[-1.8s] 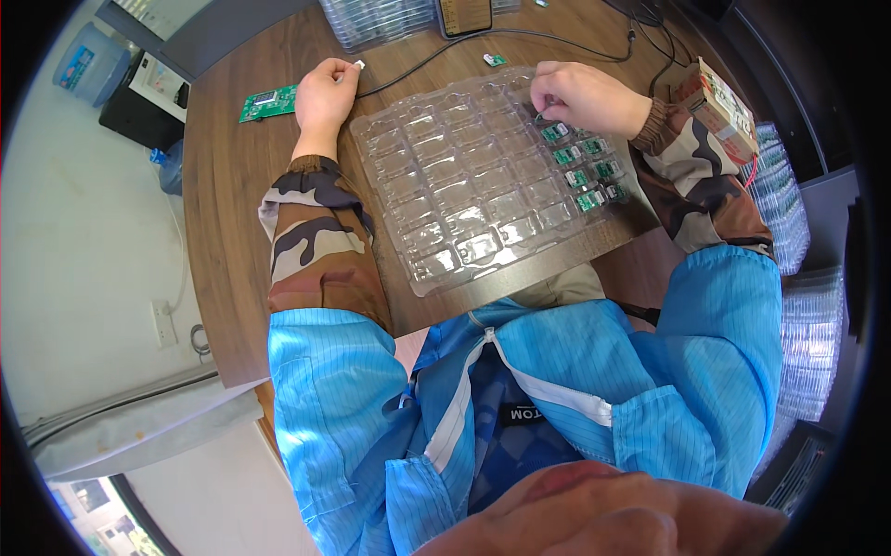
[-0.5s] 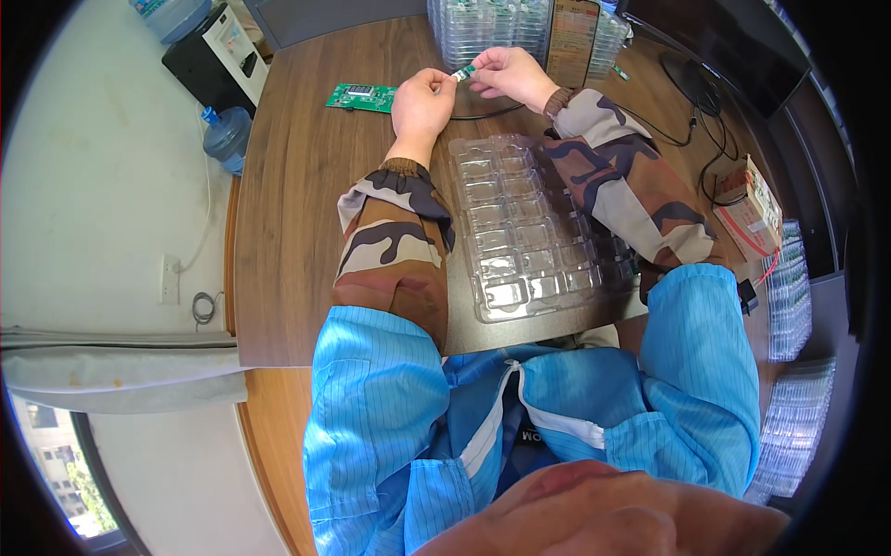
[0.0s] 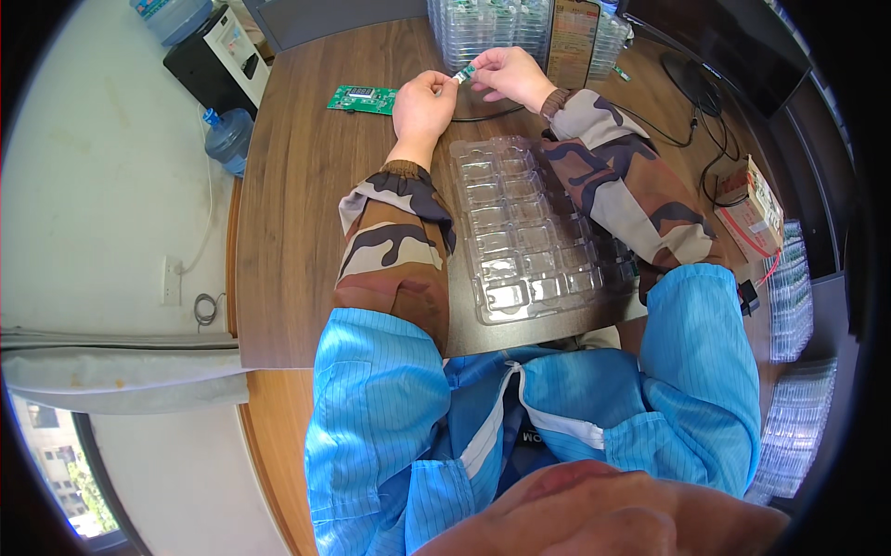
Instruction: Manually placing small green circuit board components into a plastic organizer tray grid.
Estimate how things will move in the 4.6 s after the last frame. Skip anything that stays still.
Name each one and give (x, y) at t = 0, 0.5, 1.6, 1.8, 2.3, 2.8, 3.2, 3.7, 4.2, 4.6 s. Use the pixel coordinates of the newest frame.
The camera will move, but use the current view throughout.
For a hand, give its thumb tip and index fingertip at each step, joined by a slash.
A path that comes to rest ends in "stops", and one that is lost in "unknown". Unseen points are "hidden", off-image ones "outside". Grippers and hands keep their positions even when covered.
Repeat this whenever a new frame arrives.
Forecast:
small green circuit board: (466, 72) (463, 76) (459, 84) (458, 87) (457, 87) (456, 87) (455, 89) (453, 91) stops
white test connector plug: (457, 79) (456, 80) (449, 87) (449, 90) (449, 90) (448, 90) (448, 91) stops
right hand: (474, 73)/(471, 71) (470, 75)/(466, 73) (737, 286)/(744, 274) (736, 296)/(738, 284) (736, 294)/(737, 282) (737, 292)/(738, 282) (737, 292)/(737, 282) (735, 297)/(735, 285) (703, 188)/(709, 177) (586, 70)/(594, 49)

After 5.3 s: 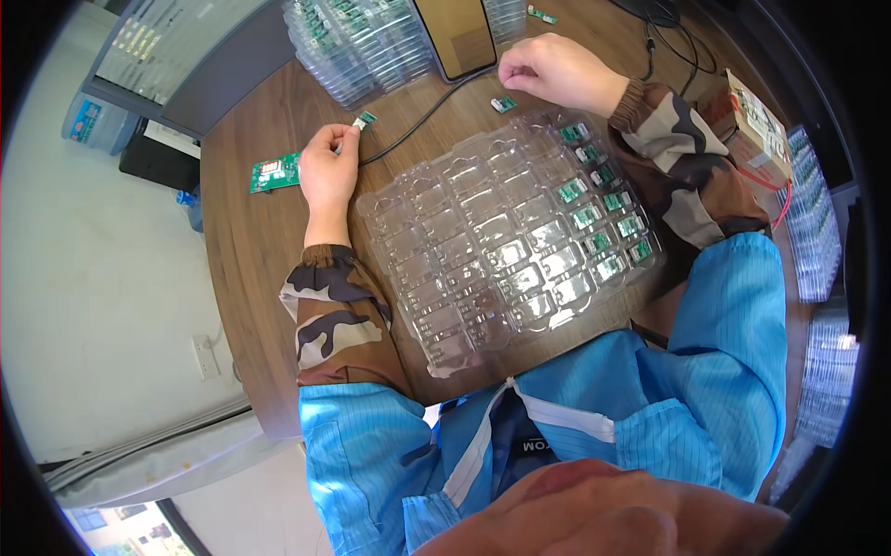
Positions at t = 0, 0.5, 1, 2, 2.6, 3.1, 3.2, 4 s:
small green circuit board: (365, 120) (364, 125) (351, 125) (335, 133) (333, 133) (334, 135) (333, 138) (368, 124)
small green circuit board: (504, 104) (588, 116) (691, 146) (827, 219) (826, 222) hidden hidden hidden
white test connector plug: (358, 125) (357, 131) (345, 132) (328, 140) (327, 139) (328, 141) (328, 143) (359, 130)
left hand: (355, 131)/(349, 134) (355, 133)/(351, 135) (343, 132)/(337, 140) (326, 140)/(323, 145) (325, 139)/(322, 146) (326, 141)/(324, 147) (327, 142)/(325, 147) (358, 132)/(350, 136)
right hand: (513, 80)/(515, 76) (505, 105)/(505, 102) (701, 163)/(690, 148) (829, 225)/(830, 219) (827, 222)/(827, 219) unknown

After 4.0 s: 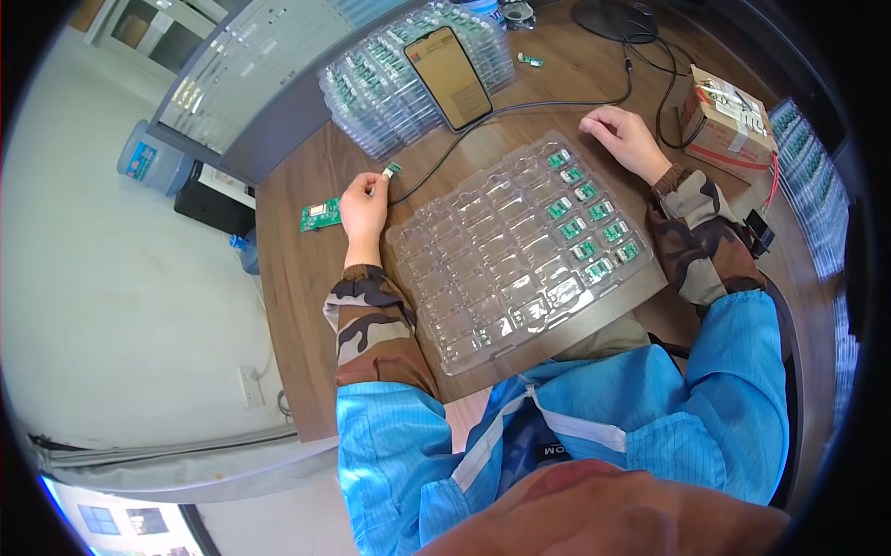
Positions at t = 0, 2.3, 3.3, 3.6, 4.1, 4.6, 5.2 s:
right hand: (588, 126)/(587, 123) (585, 148)/(582, 143) stops

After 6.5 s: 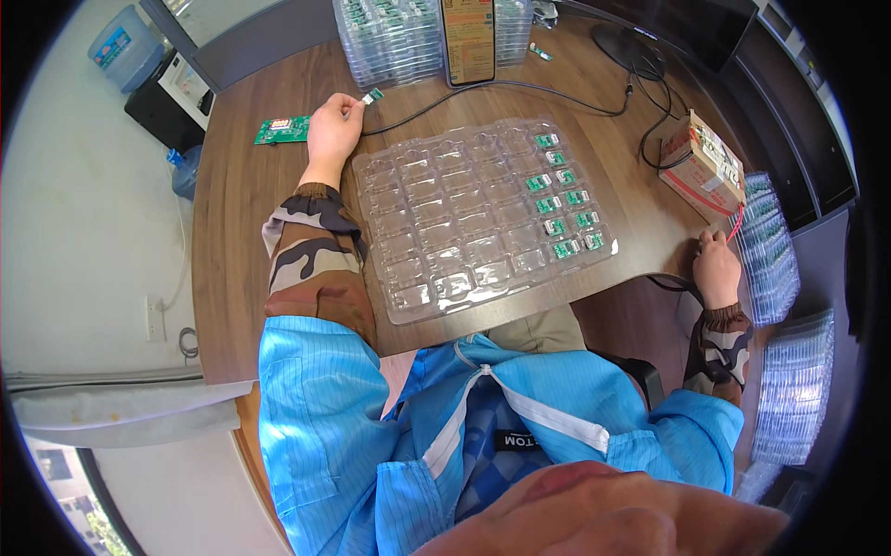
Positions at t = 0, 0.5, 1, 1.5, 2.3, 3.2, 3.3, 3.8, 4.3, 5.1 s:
small green circuit board: (373, 96) (372, 96) (372, 97) (372, 97) (372, 96) (406, 88) (447, 97) (508, 114) stops
small green circuit board: (539, 182) (539, 182) (539, 182) (539, 182) (539, 182) (539, 182) (539, 182) (539, 182) (540, 183) (379, 88)
right hand: (708, 256)/(707, 242) (707, 256)/(706, 246) (707, 257)/(705, 247) (706, 258)/(705, 248) (578, 123)/(576, 120) (413, 88)/(413, 83) (451, 96)/(457, 93) (541, 153)/(537, 148) (551, 187)/(547, 174) (385, 80)/(385, 78)

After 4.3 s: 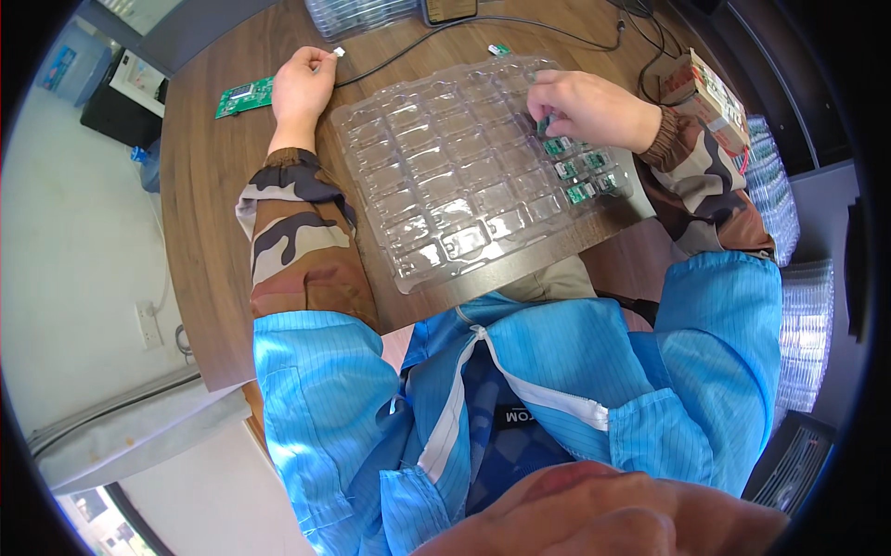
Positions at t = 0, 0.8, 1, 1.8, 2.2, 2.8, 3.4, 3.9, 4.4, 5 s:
small green circuit board: (544, 124) (354, 36) (346, 36) (348, 43) (342, 41) (353, 37) (346, 48) stops
right hand: (554, 128)/(550, 114) (357, 27)/(357, 26) (349, 29)/(349, 27) (347, 37)/(348, 36) (344, 36)/(345, 34) (636, 105)/(637, 95) (717, 190)/(716, 185) (710, 197)/(708, 192) (711, 195)/(709, 185) (711, 196)/(709, 184)

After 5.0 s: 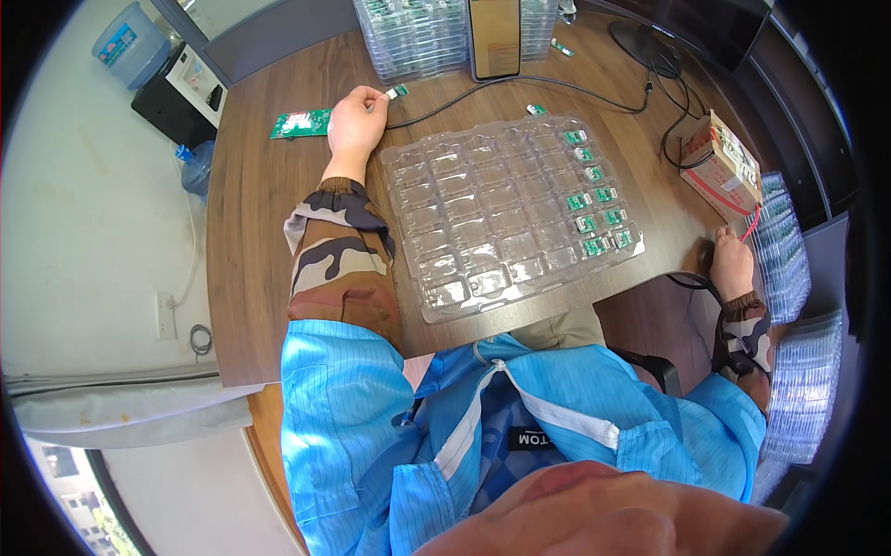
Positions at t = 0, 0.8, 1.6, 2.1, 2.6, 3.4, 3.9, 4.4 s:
small green circuit board: (536, 108) (536, 108) (536, 108) (536, 108) (533, 97) (687, 124) (803, 264) (798, 260)
small green circuit board: (398, 92) (395, 93) (393, 101) (392, 96) (394, 97) (371, 101) (361, 100) (358, 102)
white test connector plug: (390, 95) (388, 96) (386, 104) (385, 99) (386, 100) (366, 104) (354, 103) (352, 105)
left hand: (385, 96)/(379, 100) (383, 100)/(375, 103) (380, 106)/(373, 109) (380, 101)/(373, 105) (381, 102)/(374, 106) (363, 103)/(357, 107) (352, 104)/(348, 108) (350, 105)/(345, 111)
right hand: (724, 253)/(723, 241) (715, 219)/(720, 209) (514, 47)/(521, 20) (539, 90)/(538, 85) (533, 102)/(531, 98) (670, 131)/(656, 120) (803, 266)/(805, 263) (797, 264)/(798, 264)

